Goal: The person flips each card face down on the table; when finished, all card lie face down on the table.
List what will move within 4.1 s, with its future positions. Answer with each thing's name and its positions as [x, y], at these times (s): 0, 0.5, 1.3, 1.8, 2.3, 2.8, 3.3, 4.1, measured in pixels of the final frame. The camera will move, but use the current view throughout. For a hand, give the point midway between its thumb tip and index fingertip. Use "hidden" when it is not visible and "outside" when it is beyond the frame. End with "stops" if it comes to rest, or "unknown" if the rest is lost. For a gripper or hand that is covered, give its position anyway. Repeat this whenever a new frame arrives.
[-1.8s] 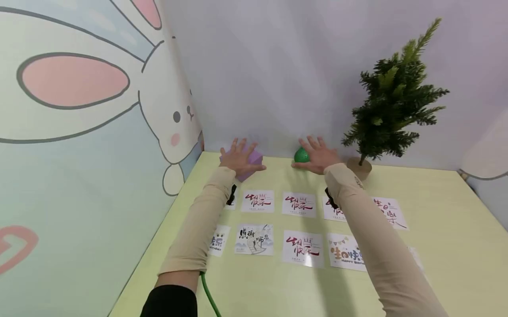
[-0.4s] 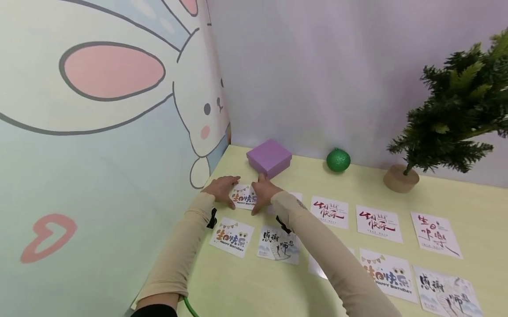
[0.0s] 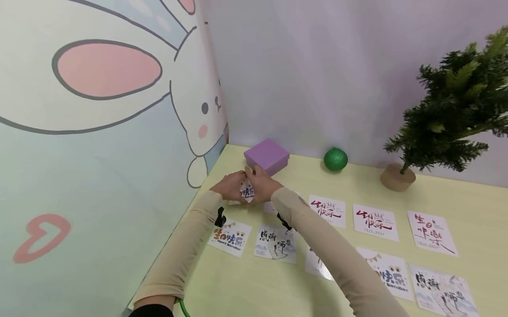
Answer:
colorful Happy Birthday card: [247, 189] [245, 177] [241, 195] [251, 196] stops
white card with red calligraphy: [274, 206] [274, 206] [274, 206] [274, 206] [286, 203] [287, 203] [294, 200] [302, 185]
left hand: [250, 190] [241, 176] [235, 200] [275, 202] [278, 203] [278, 204] [285, 200] [294, 183]
right hand: [246, 186] [244, 184] [244, 204] [288, 200] [289, 205] [290, 208] [292, 198] [294, 188]

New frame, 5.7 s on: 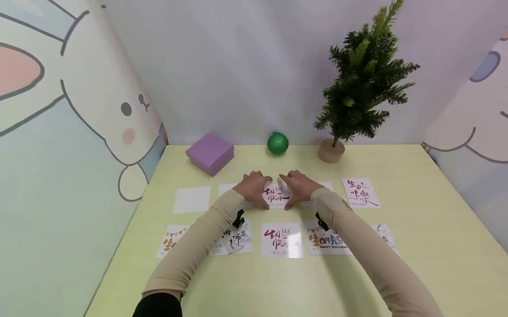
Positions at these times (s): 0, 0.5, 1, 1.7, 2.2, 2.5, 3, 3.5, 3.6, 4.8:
white card with red calligraphy: [275, 195] [278, 195] [284, 188] [280, 177] [274, 194] [275, 194] [271, 191] stops
left hand: [271, 196] [270, 197] [287, 189] [277, 174] [270, 199] [271, 199] [314, 197] [313, 196] [313, 197] [325, 192]
right hand: [283, 194] [282, 199] [283, 183] [283, 184] [281, 199] [281, 198] [327, 194] [325, 195] [325, 197] [327, 186]

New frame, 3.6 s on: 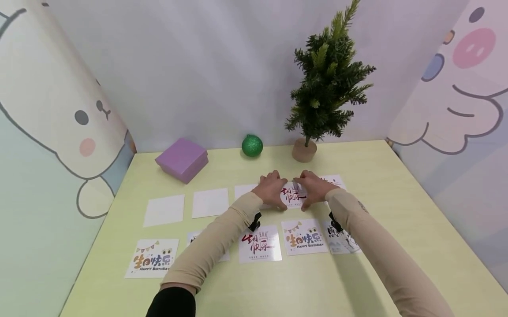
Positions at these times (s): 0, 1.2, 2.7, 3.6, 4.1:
left hand: [288, 197] [299, 192] [296, 196] [336, 191] [338, 190]
right hand: [299, 196] [300, 185] [304, 196] [340, 187] [340, 187]

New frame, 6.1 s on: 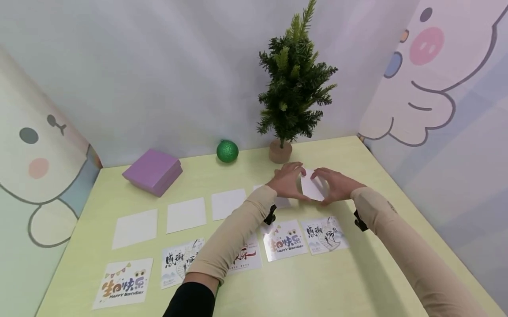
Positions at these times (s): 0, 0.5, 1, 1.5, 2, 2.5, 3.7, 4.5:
colorful Happy Birthday card: [124, 283] [124, 283] [124, 283] [124, 283] [124, 278] [120, 269] [112, 279] [111, 269]
left hand: [310, 189] [296, 194] [161, 252] [121, 280] [124, 282] [127, 265] [115, 286] [174, 260]
right hand: [317, 193] [309, 194] [205, 233] [136, 279] [137, 294] [125, 267] [128, 286] [190, 255]

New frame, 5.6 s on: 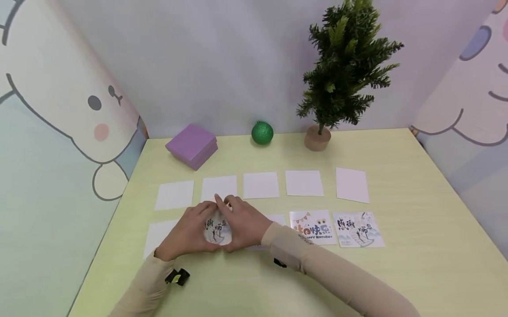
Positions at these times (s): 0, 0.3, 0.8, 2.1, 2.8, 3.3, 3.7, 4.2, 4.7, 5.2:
white card with red calligraphy: [273, 223] [273, 223] [273, 223] [265, 233] [265, 231] [259, 219] [258, 217] [255, 228] [257, 221] [257, 221]
left hand: [219, 229] [208, 221] [203, 237] [263, 236] [271, 229] [264, 222] [256, 219] [250, 238] [300, 233] [310, 232]
right hand: [216, 224] [212, 222] [215, 236] [273, 239] [267, 226] [265, 222] [266, 224] [267, 238] [309, 235] [319, 231]

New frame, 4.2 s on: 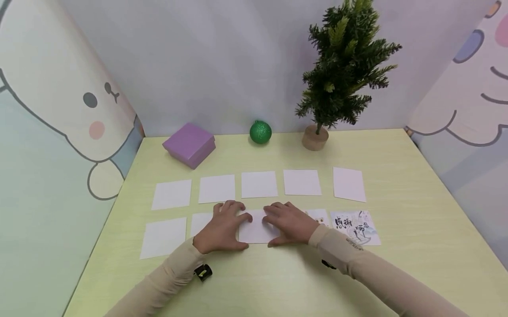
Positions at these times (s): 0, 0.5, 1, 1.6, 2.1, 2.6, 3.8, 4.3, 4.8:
colorful Happy Birthday card: [318, 217] [318, 217] [319, 229] [321, 226] [326, 226] [327, 214] [318, 215] stops
illustrated card with black calligraphy: [355, 227] [355, 227] [355, 227] [355, 227] [355, 227] [355, 227] [355, 224] [358, 229] [365, 223]
left hand: [250, 237] [299, 232] [309, 231] [315, 226] [320, 225] [321, 215] [334, 227] [355, 234] [360, 219]
right hand: [266, 237] [308, 233] [317, 230] [317, 222] [319, 220] [316, 217] [345, 226] [360, 232] [362, 227]

